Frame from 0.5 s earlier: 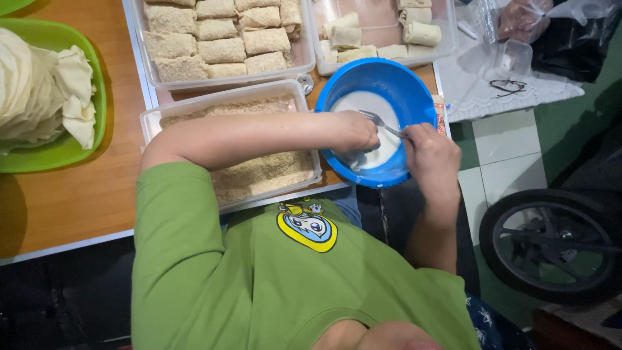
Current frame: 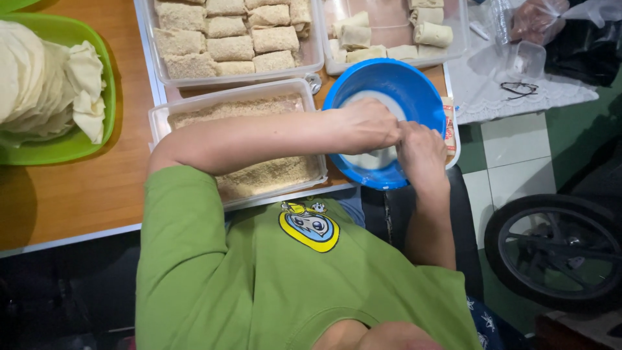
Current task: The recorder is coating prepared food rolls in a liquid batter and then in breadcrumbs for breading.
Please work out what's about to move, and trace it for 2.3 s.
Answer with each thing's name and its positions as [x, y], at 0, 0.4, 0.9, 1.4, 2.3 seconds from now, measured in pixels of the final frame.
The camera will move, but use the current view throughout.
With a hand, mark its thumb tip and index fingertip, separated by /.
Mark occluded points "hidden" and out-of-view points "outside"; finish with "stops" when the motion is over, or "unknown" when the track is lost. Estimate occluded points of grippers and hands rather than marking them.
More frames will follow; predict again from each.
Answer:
metal fork: [395, 132] [397, 133] [399, 135] [389, 130] [357, 152]
pale wrapped food roll: hidden hidden hidden [357, 108] [217, 140]
left hand: [374, 139]/[376, 138] [378, 135]/[375, 133] [374, 130]/[373, 128] [351, 109]/[356, 93] [214, 171]/[190, 141]
right hand: [399, 137]/[399, 134] [399, 137]/[401, 134] [399, 136]/[402, 133] [396, 132]/[397, 122] [243, 188]/[239, 185]

